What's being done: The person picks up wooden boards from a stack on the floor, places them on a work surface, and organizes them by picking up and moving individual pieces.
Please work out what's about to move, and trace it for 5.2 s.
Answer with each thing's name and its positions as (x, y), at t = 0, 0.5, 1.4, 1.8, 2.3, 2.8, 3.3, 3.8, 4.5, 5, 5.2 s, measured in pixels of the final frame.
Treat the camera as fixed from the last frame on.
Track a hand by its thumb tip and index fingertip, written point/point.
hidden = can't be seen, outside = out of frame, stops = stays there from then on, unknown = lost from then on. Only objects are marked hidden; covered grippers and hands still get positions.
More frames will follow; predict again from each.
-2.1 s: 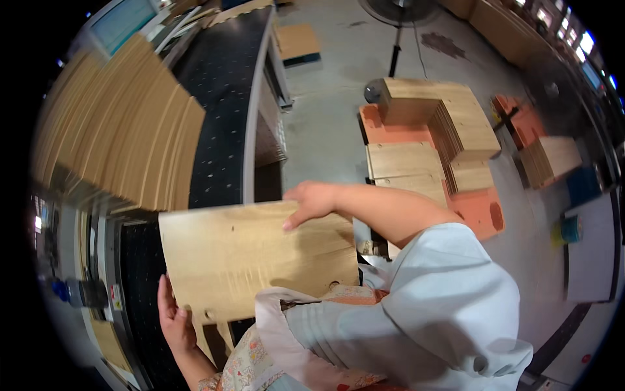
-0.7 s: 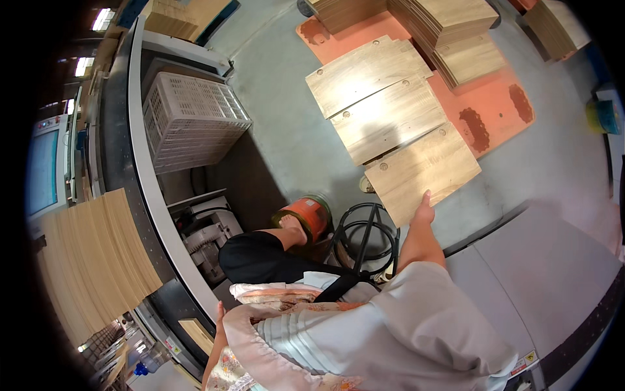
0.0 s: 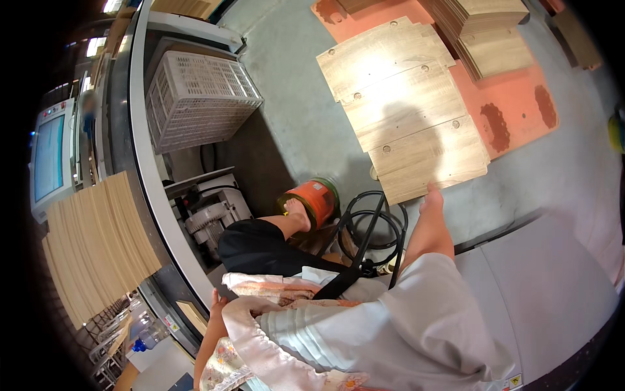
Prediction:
light oak board with drilled holes: (193, 316) (193, 316) (207, 315) (208, 294) (312, 138) (376, 69) (339, 68) stops
light oak wooden board: hidden hidden hidden hidden hidden hidden hidden hidden (80, 316) (69, 273) (68, 274)
left hand: (212, 294)/(213, 285) (234, 315)/(231, 306) (220, 328)/(209, 326) (200, 303)/(183, 293) (195, 259)/(170, 242) (192, 257)/(171, 235) unknown
right hand: (430, 181)/(430, 184) (283, 186)/(289, 169) (177, 279)/(166, 270) (199, 247)/(210, 222) (362, 148)/(373, 148) (394, 96)/(394, 99) (337, 151)/(338, 145) (268, 179)/(270, 171) (86, 315)/(76, 308) (50, 262)/(51, 247) (56, 266)/(59, 260)

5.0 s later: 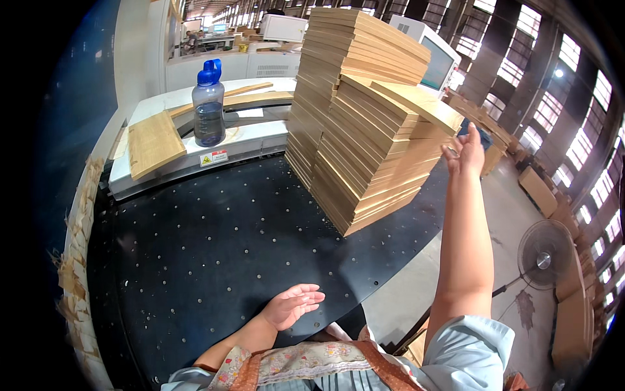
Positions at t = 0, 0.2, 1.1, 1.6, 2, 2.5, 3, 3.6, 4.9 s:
light oak wooden board: (415, 103) (418, 103) (306, 231) (295, 223) (303, 209) (283, 190) (229, 277) (234, 252) (238, 256)
left hand: (306, 297)/(317, 289) (310, 297)/(321, 288) (266, 317)/(264, 284) (253, 318)/(251, 286) (255, 316)/(255, 289) (254, 313)/(259, 293) (240, 313)/(245, 293) (245, 319)/(246, 287) (216, 325)/(219, 287)
right hand: (469, 125)/(463, 128) (451, 115)/(444, 118) (335, 295)/(328, 261) (324, 299)/(316, 262) (320, 303)/(313, 270) (312, 295)/(312, 270) (314, 292)/(295, 281) (355, 270)/(368, 247) (279, 314)/(264, 288)

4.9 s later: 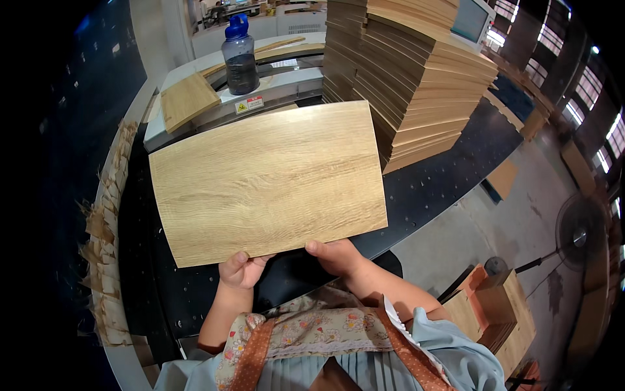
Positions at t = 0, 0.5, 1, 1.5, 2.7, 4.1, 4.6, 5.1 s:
light oak wooden board: (270, 183) (215, 170) (211, 175) (213, 192) (204, 170) (177, 160) (174, 162) hidden
light oak board with drilled holes: hidden (250, 120) (250, 129) (315, 182) (312, 229) (309, 227) (277, 233) hidden
left hand: (242, 254)/(250, 217) (206, 239)/(209, 215) (204, 242)/(206, 223) (160, 222)/(174, 206) (240, 203)/(242, 183) (214, 179)/(207, 160) (257, 241)/(248, 212) unknown
right hand: (309, 244)/(296, 218) (289, 199)/(288, 184) (289, 162)/(298, 141) (345, 244)/(347, 219) (383, 242)/(388, 229) (374, 239)/(380, 225) (335, 272)/(329, 246) (432, 40)/(440, 41)

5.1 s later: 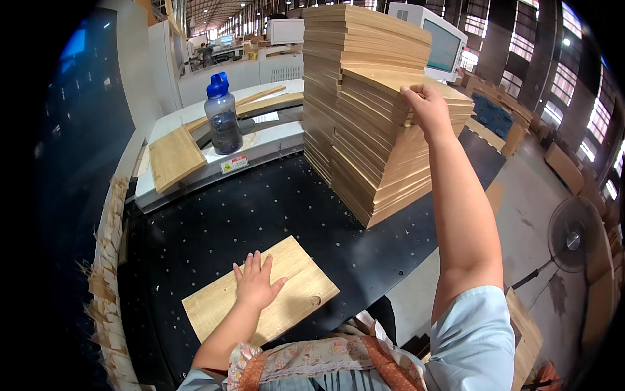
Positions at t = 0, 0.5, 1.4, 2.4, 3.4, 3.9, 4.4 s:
light oak board with drilled holes: hidden hidden (261, 295) (244, 313) (241, 315) (243, 323) (243, 323)
light oak wooden board: (402, 82) (413, 92) (396, 167) (313, 212) (310, 212) (305, 201) (258, 256)
right hand: (403, 90)/(411, 88) (459, 103)/(460, 108) (408, 215)/(406, 186) (333, 266)/(333, 236) (326, 272)/(324, 239) (337, 262)/(333, 226) (306, 213)/(301, 184)

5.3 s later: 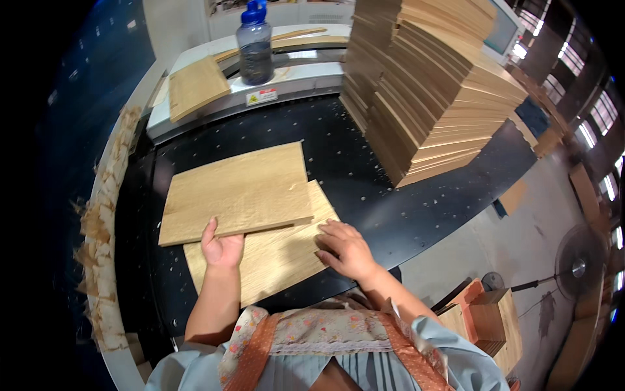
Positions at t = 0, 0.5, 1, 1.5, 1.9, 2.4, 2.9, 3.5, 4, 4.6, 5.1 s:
right hand: (321, 254)/(321, 238) (331, 251)/(320, 239) (327, 255)/(319, 244) (333, 252)/(322, 243) stops

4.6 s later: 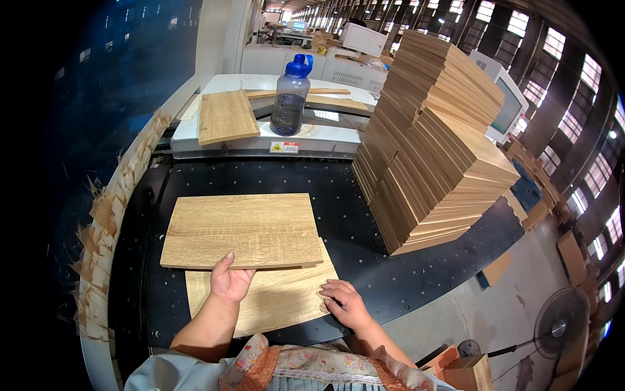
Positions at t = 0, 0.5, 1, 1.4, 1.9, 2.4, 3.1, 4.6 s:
light oak wooden board: (242, 231) (242, 231) (243, 231) (242, 231) (243, 231) (243, 231) (241, 229) (231, 193)
left hand: (231, 253)/(240, 239) (231, 252)/(240, 238) (231, 253)/(240, 238) (231, 252)/(241, 238) (232, 253)/(241, 238) (233, 253)/(241, 238) (229, 250)/(238, 235) (220, 197)/(223, 195)

